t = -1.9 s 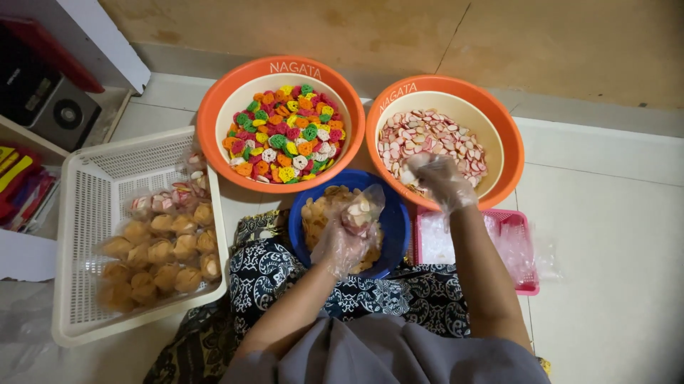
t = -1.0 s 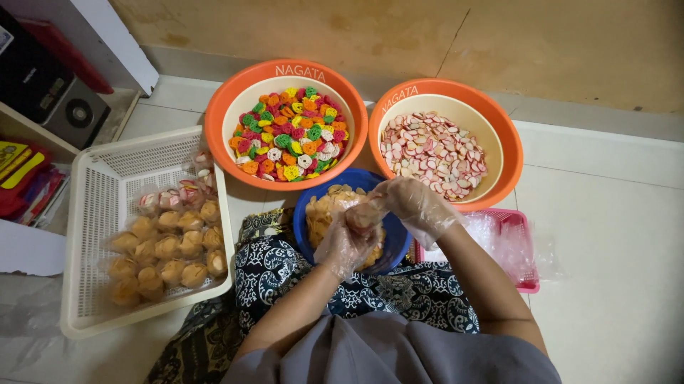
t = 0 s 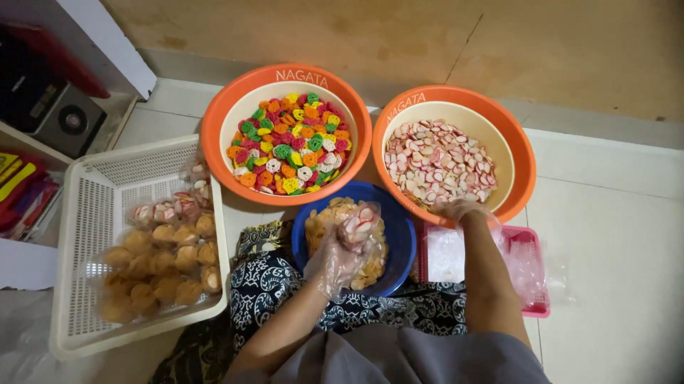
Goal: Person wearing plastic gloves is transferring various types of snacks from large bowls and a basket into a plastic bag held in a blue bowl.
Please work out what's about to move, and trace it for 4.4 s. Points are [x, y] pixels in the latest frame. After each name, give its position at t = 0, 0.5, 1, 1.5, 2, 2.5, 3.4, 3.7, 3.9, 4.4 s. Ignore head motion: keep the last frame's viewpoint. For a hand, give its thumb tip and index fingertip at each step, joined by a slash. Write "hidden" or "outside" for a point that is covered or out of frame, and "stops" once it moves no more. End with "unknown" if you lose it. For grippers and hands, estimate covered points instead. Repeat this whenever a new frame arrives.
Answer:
right hand: [443, 209]/[442, 211] [428, 206]/[431, 208] [434, 188]/[440, 189] [415, 197]/[414, 189] [388, 227]/[382, 214] [414, 187]/[415, 177] [428, 202]/[425, 202] [407, 193]/[397, 190] [399, 197]/[403, 194] [407, 199]/[407, 194]

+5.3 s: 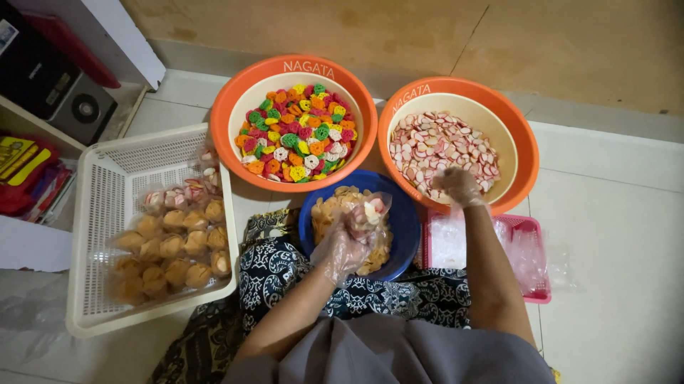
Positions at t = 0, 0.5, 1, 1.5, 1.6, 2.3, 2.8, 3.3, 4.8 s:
clear plastic bag of pink-white crackers: [369, 213] [370, 226] [370, 237] [368, 240] [368, 239] [355, 236] [338, 235] [289, 211] [206, 183]
left hand: [350, 204]/[361, 215] [351, 214]/[367, 217] [349, 207]/[370, 225] [345, 203]/[375, 223] [347, 201]/[374, 232] [337, 200]/[356, 222] [350, 220]/[349, 213] [300, 203]/[304, 201] [202, 158]/[194, 152]
right hand: [438, 181]/[439, 181] [385, 211]/[373, 206] [374, 235]/[378, 233] [380, 224]/[385, 230] [380, 224]/[382, 232] [359, 222]/[355, 217] [353, 214]/[356, 219] [311, 189]/[317, 187] [227, 162]/[233, 164]

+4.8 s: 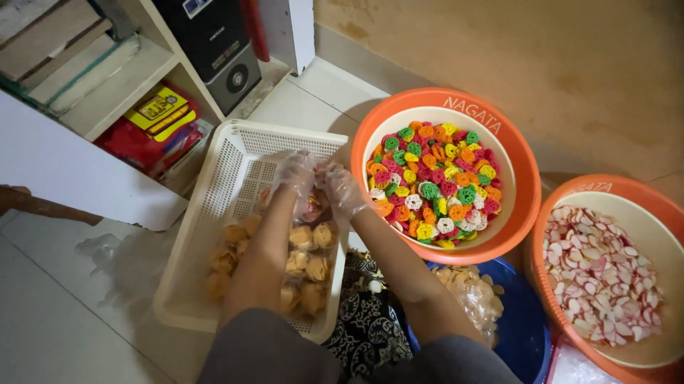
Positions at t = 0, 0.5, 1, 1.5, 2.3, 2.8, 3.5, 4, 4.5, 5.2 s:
clear plastic bag: [478, 302] [478, 302] [478, 302] [466, 309] [464, 289] [474, 320] [467, 318] [479, 326] [488, 315] [489, 311]
left hand: [306, 153]/[300, 144] [345, 161]/[343, 156] [427, 288]/[427, 271] [424, 292]/[416, 284] [430, 306]/[429, 273] [460, 318]/[457, 298] [441, 289]/[438, 275] [431, 283]/[441, 282] [423, 281]/[433, 281] [427, 286]/[437, 288]
right hand: [330, 169]/[335, 173] [370, 219]/[372, 212] [458, 313]/[456, 303] [452, 312]/[469, 302] [450, 296]/[468, 282] [479, 300]/[484, 291] [470, 332]/[471, 312] [480, 334]/[482, 313] [503, 312]/[497, 295] [537, 264]/[539, 254]

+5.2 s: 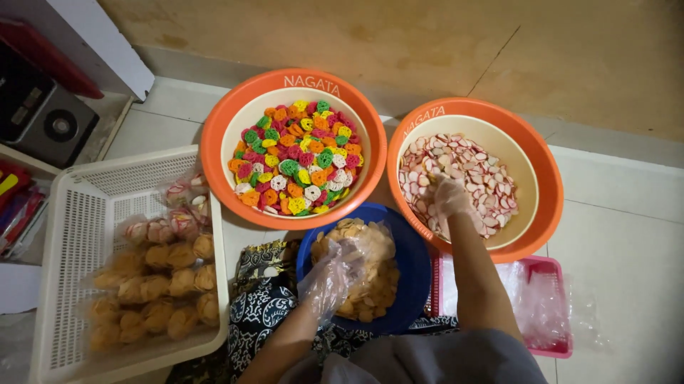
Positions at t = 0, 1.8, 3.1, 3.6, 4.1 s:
clear plastic bag: [364, 246] [368, 248] [364, 264] [364, 261] [365, 254]
left hand: [329, 248]/[338, 246] [322, 261]/[356, 256] [330, 263]/[351, 255] [318, 266]/[326, 255] [344, 244]/[351, 244]
right hand: [434, 194]/[434, 185] [410, 243]/[413, 230] [402, 253]/[385, 262] [391, 264]/[377, 243] [387, 256]/[380, 238]

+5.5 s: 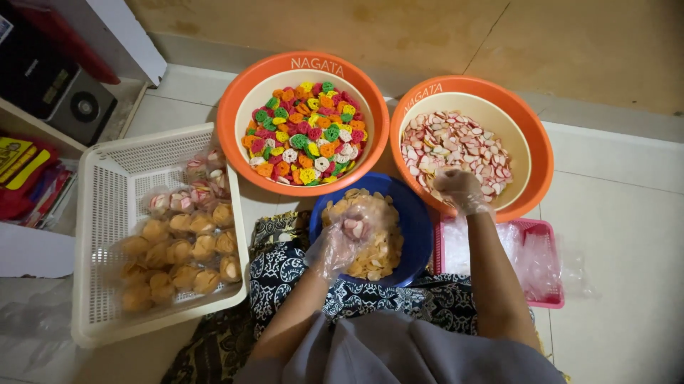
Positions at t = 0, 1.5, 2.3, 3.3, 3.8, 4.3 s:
left hand: [355, 221]/[359, 215] [345, 213]/[347, 219] [337, 213]/[341, 222] [329, 212]/[341, 226] [332, 210]/[344, 228] [345, 213]/[346, 227]
right hand: [436, 187]/[437, 183] [406, 179]/[412, 174] [439, 197]/[445, 197] [363, 200]/[362, 187] [388, 181]/[389, 173] [447, 204]/[458, 201]

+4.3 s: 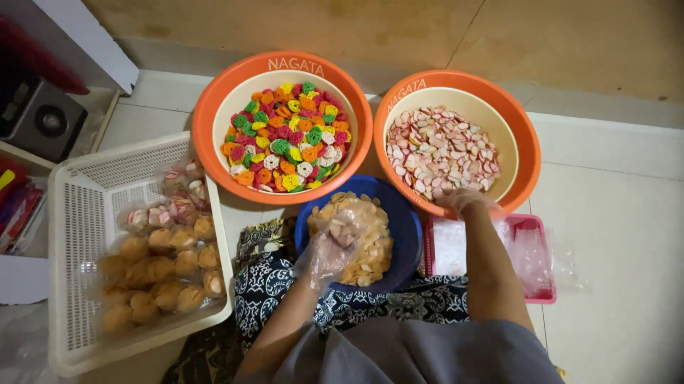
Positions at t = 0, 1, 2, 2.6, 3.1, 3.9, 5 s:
right hand: [437, 204]/[448, 200] [443, 179]/[443, 170] [361, 223]/[352, 209] [444, 207]/[442, 201] [422, 196]/[422, 196] [376, 196]/[386, 187] [465, 183]/[468, 181]

